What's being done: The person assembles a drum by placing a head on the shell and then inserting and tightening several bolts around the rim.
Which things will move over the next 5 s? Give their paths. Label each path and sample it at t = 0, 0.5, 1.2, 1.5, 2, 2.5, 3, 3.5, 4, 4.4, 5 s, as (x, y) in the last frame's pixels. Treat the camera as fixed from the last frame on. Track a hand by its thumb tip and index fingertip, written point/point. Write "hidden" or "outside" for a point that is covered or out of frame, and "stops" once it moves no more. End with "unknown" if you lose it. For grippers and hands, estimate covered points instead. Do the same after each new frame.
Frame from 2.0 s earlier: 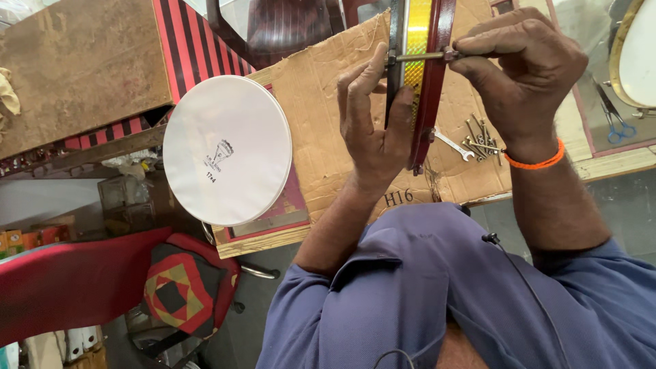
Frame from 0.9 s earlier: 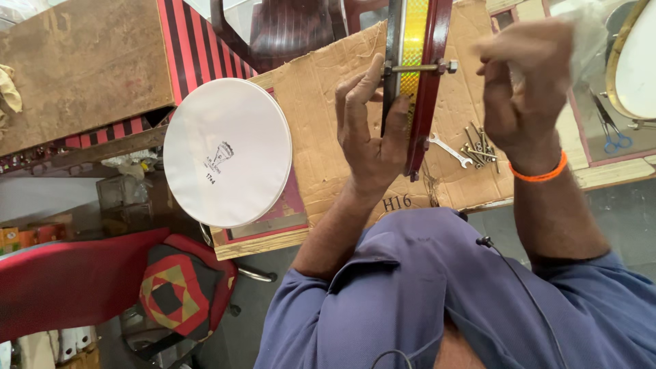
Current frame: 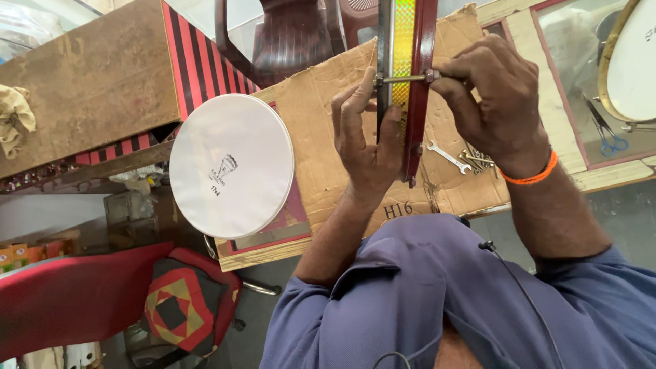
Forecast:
red drum with gold band: (404, 80) (408, 73) (413, 54) (411, 52) (411, 128) (417, 119) (414, 126) (427, 113) (426, 109) (425, 114) (418, 113)
long brass bolt: hidden hidden hidden hidden (486, 170) (492, 175) (522, 150) (414, 176) (371, 92) (372, 94) (407, 92)
left hand: (394, 105)/(369, 72) (399, 108)/(373, 75) (396, 111)/(371, 81) (399, 111)/(368, 76) (407, 173)/(386, 170) (385, 123)/(365, 143) (394, 119)/(380, 131) (411, 183)/(409, 166) (341, 104)/(339, 90) (343, 102)/(338, 85) (376, 103)/(374, 78)
right hand: (434, 81)/(447, 74) (433, 81)/(449, 76) (429, 93)/(449, 76) (436, 91)/(447, 69) (520, 177)/(525, 173) (501, 187)/(508, 177) (536, 165)/(531, 157) (432, 175)/(433, 166) (443, 145)/(465, 109) (443, 151)/(462, 117) (439, 157)/(455, 122)

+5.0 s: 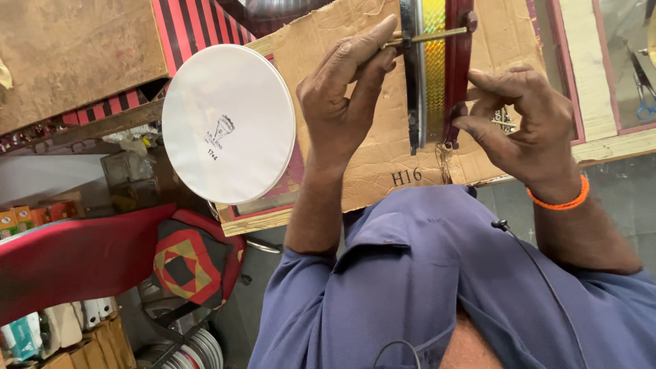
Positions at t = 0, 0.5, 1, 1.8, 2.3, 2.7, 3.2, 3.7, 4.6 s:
red drum with gold band: (437, 64) (440, 59) (441, 58) (409, 82) (406, 87) (423, 28) outside outside outside
long brass bolt: (425, 37) (435, 26) (445, 23) (361, 42) (361, 42) (401, 20) (410, 17) (417, 21) (396, 24)
small steel nut: hidden hidden hidden hidden (507, 129) (515, 104) (529, 63) (471, 20) (461, 19)
left hand: (388, 52)/(385, 21) (396, 44)/(396, 12) (441, 80)/(380, 26) (394, 77)/(351, 44) (389, 80)/(348, 46) (410, 59)/(361, 19) (415, 57)/(375, 13) (416, 61)/(383, 14) (404, 64)/(366, 21)
right hand: (459, 116)/(481, 74) (461, 110)/(485, 71) (455, 111)/(480, 67) (517, 127)/(520, 121) (510, 124)/(514, 122) (514, 109)/(516, 103) (530, 71)/(531, 58) (471, 33)/(475, 12) (465, 33)/(467, 16)

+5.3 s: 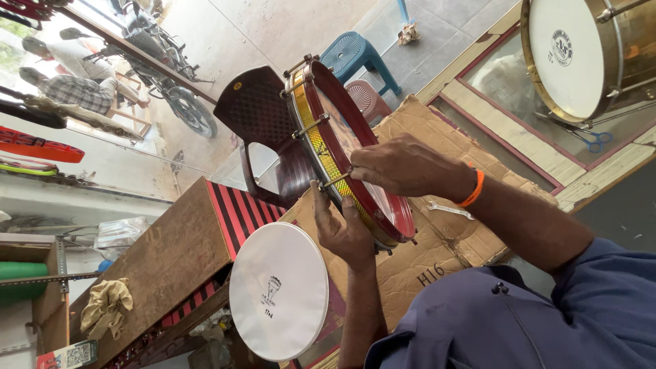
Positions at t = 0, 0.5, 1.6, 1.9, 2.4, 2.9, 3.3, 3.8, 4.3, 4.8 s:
red drum with gold band: (346, 154) (348, 155) (348, 155) (347, 154) (346, 152) (345, 155) (342, 154) (340, 153) (333, 155) (325, 158)
long brass bolt: (311, 126) (313, 124) (317, 126) (317, 126) (313, 125) (319, 126) (320, 123) (320, 124) (313, 119) (304, 110)
left hand: (346, 199)/(315, 185) (348, 199)/(317, 184) (352, 200)/(319, 184) (351, 200)/(319, 186) (349, 199)/(317, 183) (352, 200)/(322, 185) (354, 199)/(324, 183) (355, 200)/(326, 184) (348, 196)/(318, 179) (358, 211)/(310, 197)
right hand: (356, 178)/(367, 171) (358, 175)/(362, 164) (365, 175)/(365, 166) (366, 177)/(361, 168) (361, 174)/(369, 171) (364, 181)/(369, 171) (374, 168)/(367, 163) (365, 180)/(376, 173) outside (407, 120)/(405, 110)

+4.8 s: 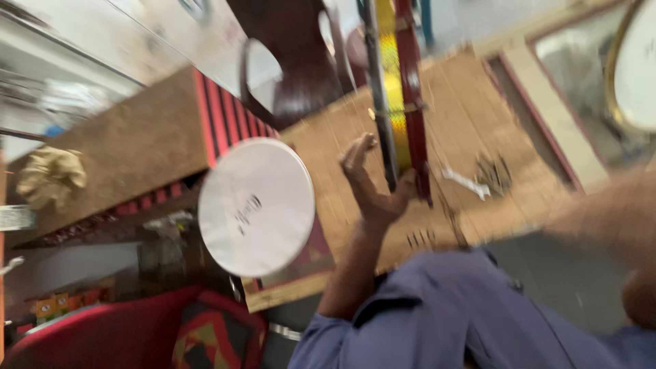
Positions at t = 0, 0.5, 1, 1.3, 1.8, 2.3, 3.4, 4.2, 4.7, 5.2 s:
red drum with gold band: (398, 92) (403, 145) (403, 103) (403, 107) (426, 98) (426, 111) (419, 127) (421, 132) (421, 129) (411, 160)
long brass bolt: (379, 35) (370, 23) (362, 11) (375, 14) hidden hidden hidden hidden hidden hidden
long brass bolt: (396, 111) (381, 112) (366, 64) (381, 69) (419, 56) (416, 49) hidden hidden hidden hidden
long brass bolt: hidden hidden (496, 176) (528, 133) (412, 186) (402, 172) (377, 137) (414, 131) (423, 126) (407, 136)
small steel nut: (421, 107) (403, 79) (387, 56) (403, 61) (448, 48) (441, 41) hidden hidden hidden hidden
left hand: (409, 163)/(364, 134) (401, 177)/(382, 185) (376, 132)/(378, 142) (388, 141)/(385, 157) (408, 155)/(403, 158) (380, 171)/(378, 156) (358, 147)/(353, 132) (392, 140)/(386, 122) (398, 152)/(388, 127) (399, 166)/(373, 138)
right hand: (485, 81)/(483, 71) (524, 204)/(528, 200) (506, 175)/(513, 170) (527, 138)/(521, 138) (417, 185)/(419, 173) (426, 172)/(465, 129) (428, 171)/(451, 121) (430, 170)/(451, 122) (433, 167)/(452, 120) (539, 155)/(545, 137)

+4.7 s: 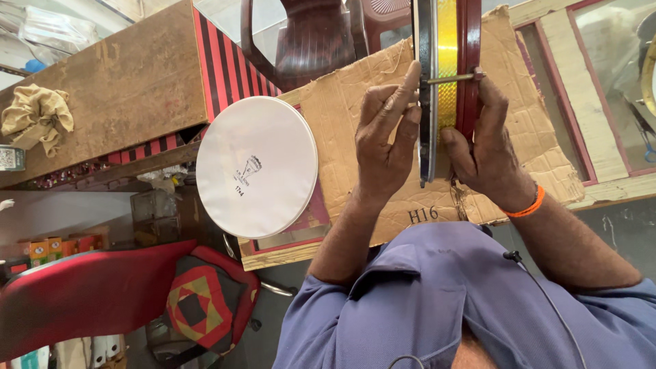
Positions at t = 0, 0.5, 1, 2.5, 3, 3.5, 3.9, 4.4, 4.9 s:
red drum with gold band: (447, 82) (432, 118) (433, 118) (433, 113) (435, 113) (433, 110) (436, 106) (435, 108) (417, 115)
long brass bolt: (451, 79) (430, 89) (405, 91) (433, 84) (435, 82) (436, 86) (434, 82) (435, 85) (409, 92)
small steel nut: hidden hidden hidden (465, 86) (466, 85) (468, 83) (465, 80) (469, 83) (442, 89)
left hand: (416, 107)/(409, 76) (415, 124)/(389, 88) (432, 126)/(380, 95) (429, 118)/(395, 84) (432, 117)/(401, 84) (431, 119)/(400, 85) (431, 118)/(399, 85) (433, 120)/(402, 86) (418, 135)/(394, 141)
right hand: (447, 129)/(481, 76) (555, 126)/(566, 107) (523, 179)/(522, 174) (476, 96)/(479, 92) unknown

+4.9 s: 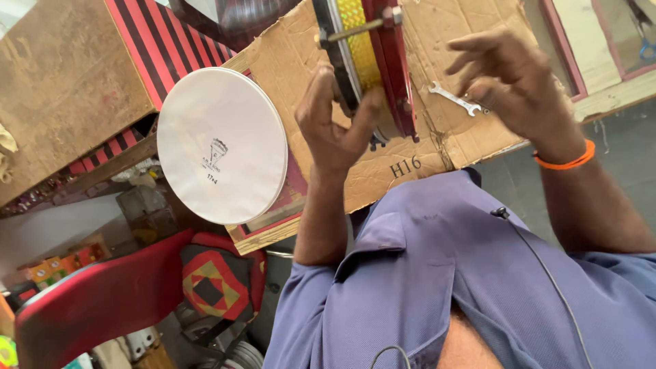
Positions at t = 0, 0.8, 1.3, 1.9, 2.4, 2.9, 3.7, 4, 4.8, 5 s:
red drum with gold band: (369, 62) (414, 42) (411, 75) (381, 73) (376, 53) (381, 52) (396, 48) (396, 48) (391, 45) (391, 45)
long brass bolt: hidden hidden hidden (481, 68) (482, 29) (398, 136) (325, 39) (325, 40) (376, 30) (380, 40)
left hand: (377, 85)/(351, 97) (413, 36)/(374, 57) (402, 45)/(372, 74) (387, 106)/(367, 120) (386, 86)/(361, 112) (381, 142)/(362, 116) (293, 61)/(281, 44) (293, 62)/(285, 47) (341, 53)/(331, 38) (339, 54)/(330, 33)
right hand: (459, 85)/(457, 46) (431, 10)/outside (418, 25)/(419, 42) (484, 71)/(497, 69) (488, 38)/(495, 34) (433, 113)/(437, 116) (421, 80)/(450, 11) (427, 76)/(451, 19) (422, 86)/(441, 28) (422, 87)/(442, 29)

